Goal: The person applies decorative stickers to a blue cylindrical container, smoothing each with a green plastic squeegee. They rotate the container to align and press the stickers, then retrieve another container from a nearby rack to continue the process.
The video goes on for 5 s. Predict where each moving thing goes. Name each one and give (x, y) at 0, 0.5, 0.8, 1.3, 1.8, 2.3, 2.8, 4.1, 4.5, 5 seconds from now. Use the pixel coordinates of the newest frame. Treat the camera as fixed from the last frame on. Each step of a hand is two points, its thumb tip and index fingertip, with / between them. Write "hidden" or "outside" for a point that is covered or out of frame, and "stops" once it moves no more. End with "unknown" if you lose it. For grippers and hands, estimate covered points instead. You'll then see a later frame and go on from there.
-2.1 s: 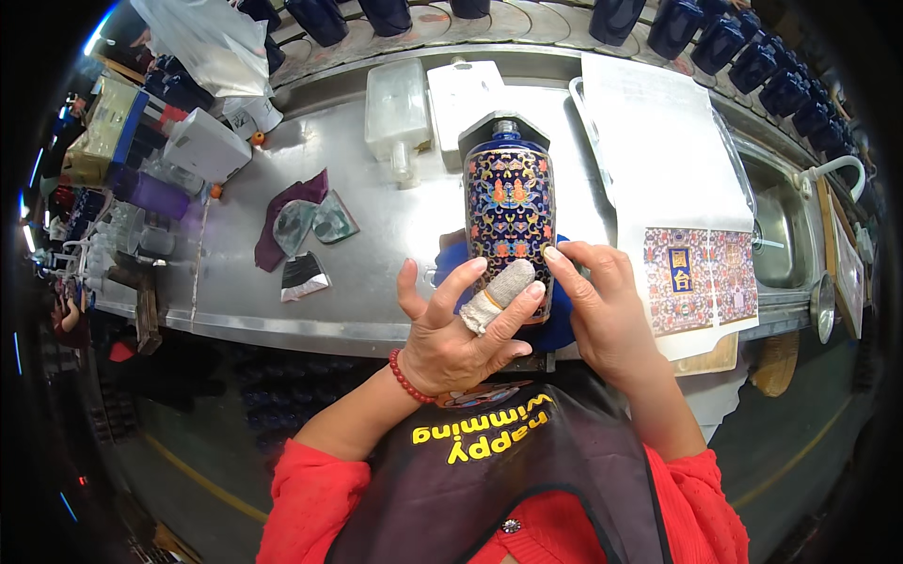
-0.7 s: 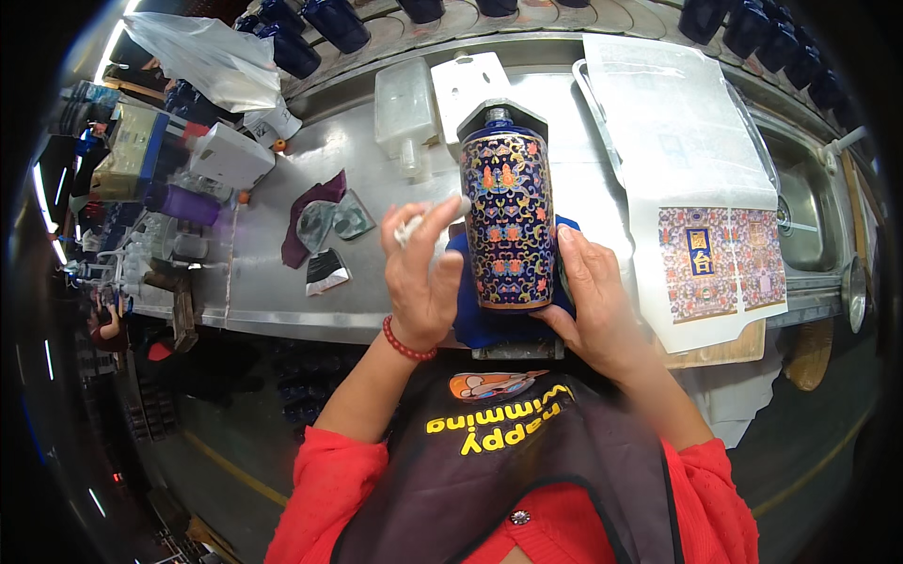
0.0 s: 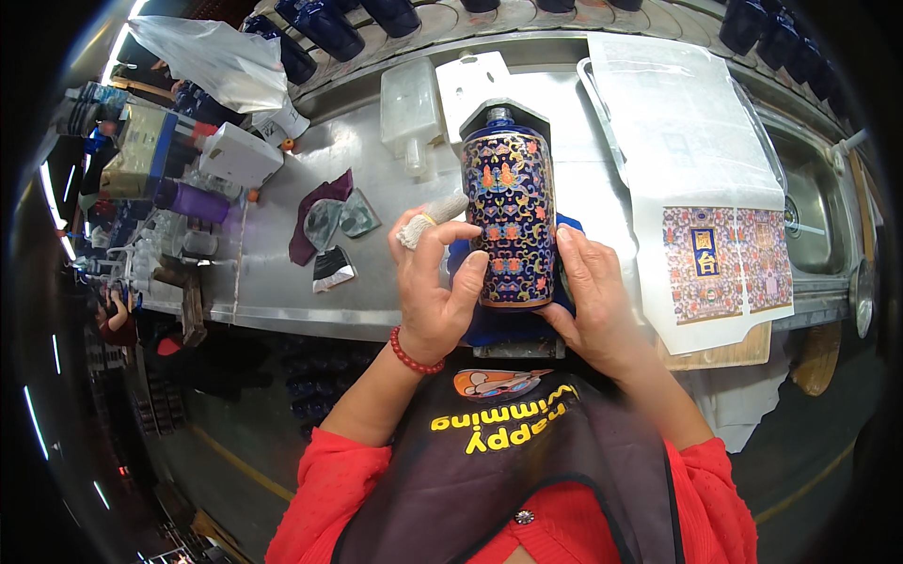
green plastic squeegee: hidden (589, 283) (610, 265) (548, 260) (554, 257) (549, 265) (547, 262) (562, 260) (570, 261) (551, 258)
left hand: (480, 257)/(473, 231) (474, 272)/(503, 257) (473, 266)/(492, 257) (480, 262)/(486, 246) (481, 262)/(489, 249) (483, 263)/(491, 250) (486, 268)/(501, 255) (497, 280)/(508, 268) (487, 275)/(506, 262) (486, 281)/(506, 260)
right hand: (547, 304)/(562, 231) (556, 310)/(582, 226) (586, 279)/(605, 228) (547, 258)/(556, 231) (556, 262)/(559, 234) (550, 270)/(556, 243) (552, 268)/(559, 239) (564, 265)/(575, 241) (576, 268)/(581, 245) (553, 262)/(562, 241)

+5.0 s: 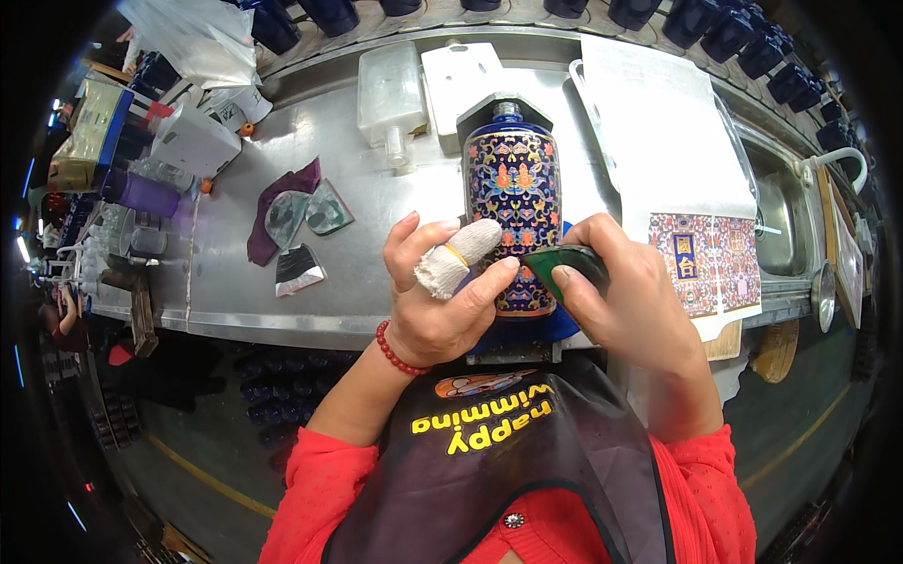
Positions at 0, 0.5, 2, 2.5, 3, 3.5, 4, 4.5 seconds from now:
blue bottle with floral pattern: (514, 211) (513, 212) (512, 214) (511, 214) (518, 217) (517, 212) (520, 231) (492, 258)
green plastic squeegee: (560, 265) (561, 267) (590, 271) (591, 269) (583, 238) hidden hidden hidden
left hand: (482, 285)/(509, 266) (478, 278)/(511, 264) (499, 304)/(498, 256) (511, 333)/(515, 277) (524, 288)/(510, 194) (436, 111)/(472, 121) (489, 106)/(506, 143) (446, 159)/(450, 150)
right hand: (563, 270)/(572, 248) (563, 273)/(571, 247) (595, 274)/(605, 254) (595, 274)/(602, 252) (587, 246)/(598, 226) (576, 256)/(591, 181) (539, 310)/(563, 262) (540, 327)/(541, 267)

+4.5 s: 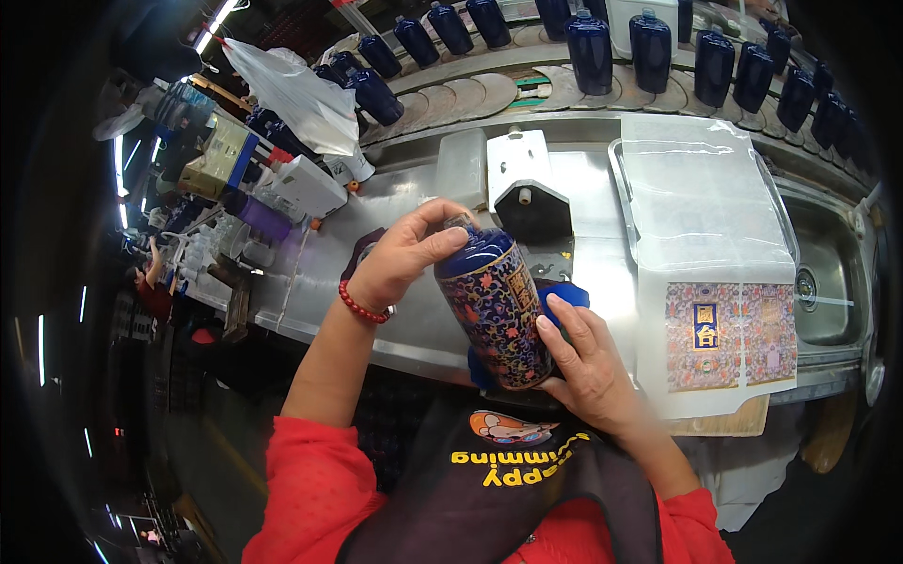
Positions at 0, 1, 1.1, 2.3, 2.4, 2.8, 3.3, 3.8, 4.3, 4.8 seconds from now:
blue bottle with floral pattern: (494, 306) (295, 395) (296, 394) hidden hidden hidden hidden hidden hidden hidden
left hand: (463, 232)/(475, 226) (262, 384)/(257, 384) (266, 385)/(259, 385) (424, 358)/(423, 353) (423, 358)/(422, 354) (367, 357)/(364, 356) (359, 361)/(354, 360) (376, 360)/(374, 352) (380, 363)/(373, 358) (402, 360)/(398, 356)
right hand: (550, 377)/(541, 320) (506, 378)/(474, 345) (501, 376)/(466, 345) (423, 351)/(417, 328) (409, 362)/(403, 336) (394, 366)/(379, 343) (418, 365)/(374, 346) (409, 366)/(372, 346) (393, 367)/(371, 346) (396, 368)/(374, 346)

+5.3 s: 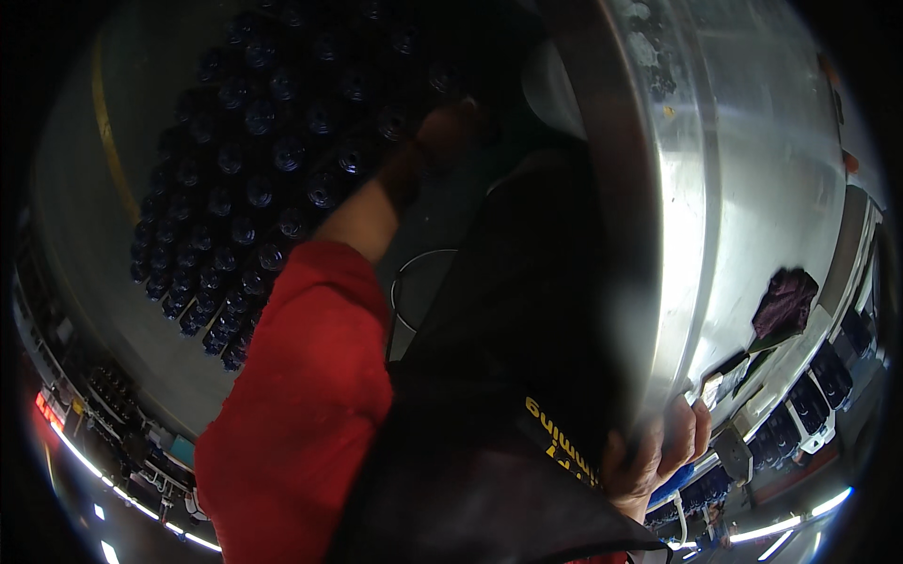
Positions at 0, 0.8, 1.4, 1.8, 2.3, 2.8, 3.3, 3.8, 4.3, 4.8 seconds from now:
green plastic squeegee: hidden hidden hidden hidden (712, 525) (683, 481) hidden hidden hidden hidden
glossy dark blue bottle: hidden hidden (794, 403) (780, 437) (705, 516) (695, 469) (691, 461) (696, 470) stops
left hand: (474, 124)/(483, 106) (461, 127)/(461, 112) (430, 287)/(432, 261) (644, 515)/(664, 495) (715, 553)/(735, 518) (734, 496)/(719, 488) (722, 492)/(716, 477) (723, 493)/(740, 467) (666, 485)/(677, 454) (661, 459)/(662, 447)
right hand: (614, 439)/(651, 413) (629, 478)/(657, 469) (806, 423)/(810, 426) (792, 451)/(789, 455) (747, 530)/(755, 512) (721, 493)/(728, 456) (712, 484)/(728, 452) (651, 484)/(666, 477) (640, 477)/(657, 465) (649, 468)/(664, 460)

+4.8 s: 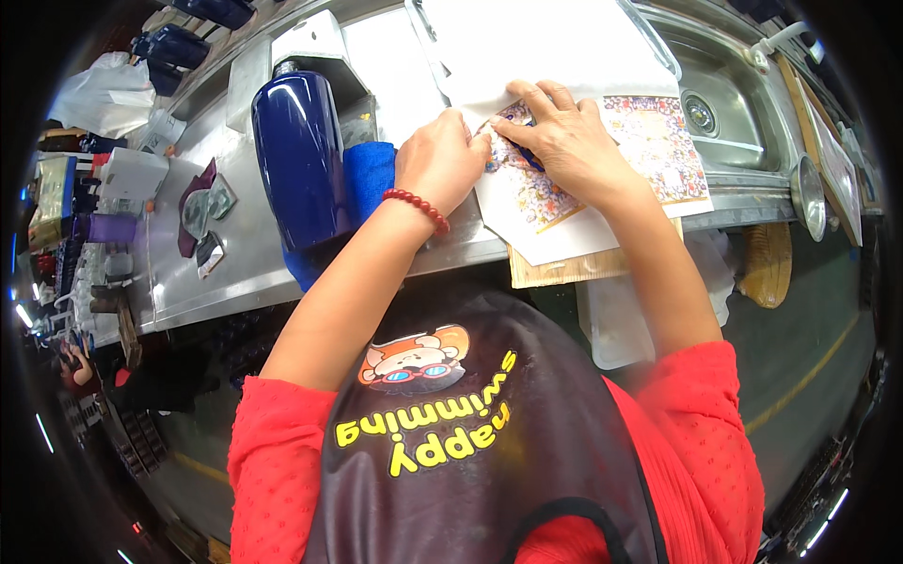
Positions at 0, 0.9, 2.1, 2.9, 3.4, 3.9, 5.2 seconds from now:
glossy dark blue bottle: (301, 159) (301, 159) (313, 145) (311, 154) stops
floral sticker with gold characters: (531, 169) (514, 99) outside (185, 196) (269, 159) (278, 154) (259, 154)
left hand: (483, 136)/(458, 145) (452, 102)/(439, 96) (328, 235)/(266, 160) (221, 144)/(238, 136) (258, 133)/(268, 141) (260, 138)/(270, 144) (275, 184)/(271, 118)
right hand: (538, 141)/(503, 121) (504, 51)/(518, 47) outside (258, 102)/(291, 67) (337, 98)/(368, 88) (338, 85)/(363, 88) (329, 163)/(325, 84)

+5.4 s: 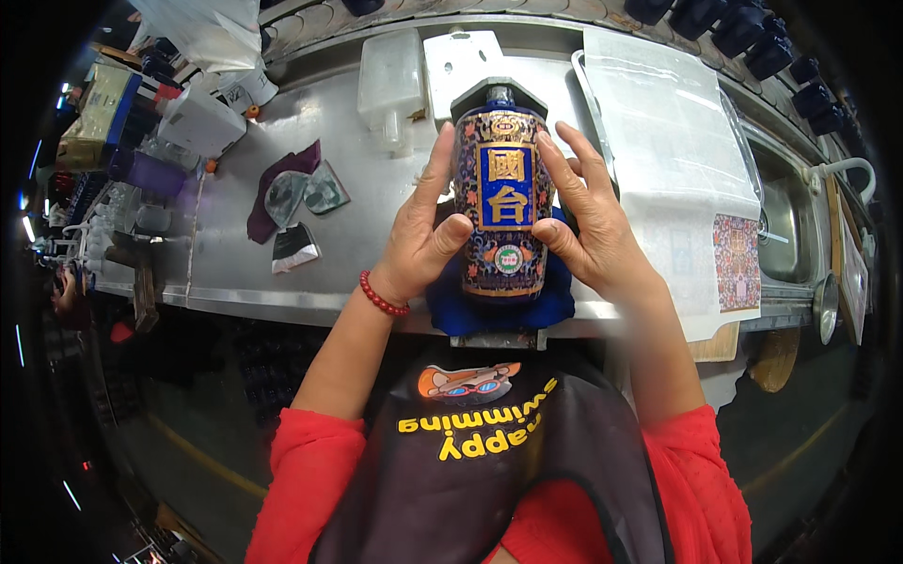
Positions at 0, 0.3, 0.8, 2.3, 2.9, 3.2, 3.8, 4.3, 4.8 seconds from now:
left hand: (470, 232)/(452, 134) (493, 261)/(473, 140) (485, 256)/(458, 139) (479, 285)/(465, 141) (475, 290)/(466, 143) (471, 287)/(461, 140) (480, 273)/(457, 131) (472, 286)/(460, 150) (470, 293)/(467, 154)
right hand: (529, 233)/(537, 143) (524, 253)/(538, 158) (528, 262)/(544, 154) (535, 296)/(545, 153) (539, 301)/(546, 150) (541, 299)/(550, 146) (537, 292)/(546, 138) (541, 302)/(548, 144) (539, 305)/(548, 147)

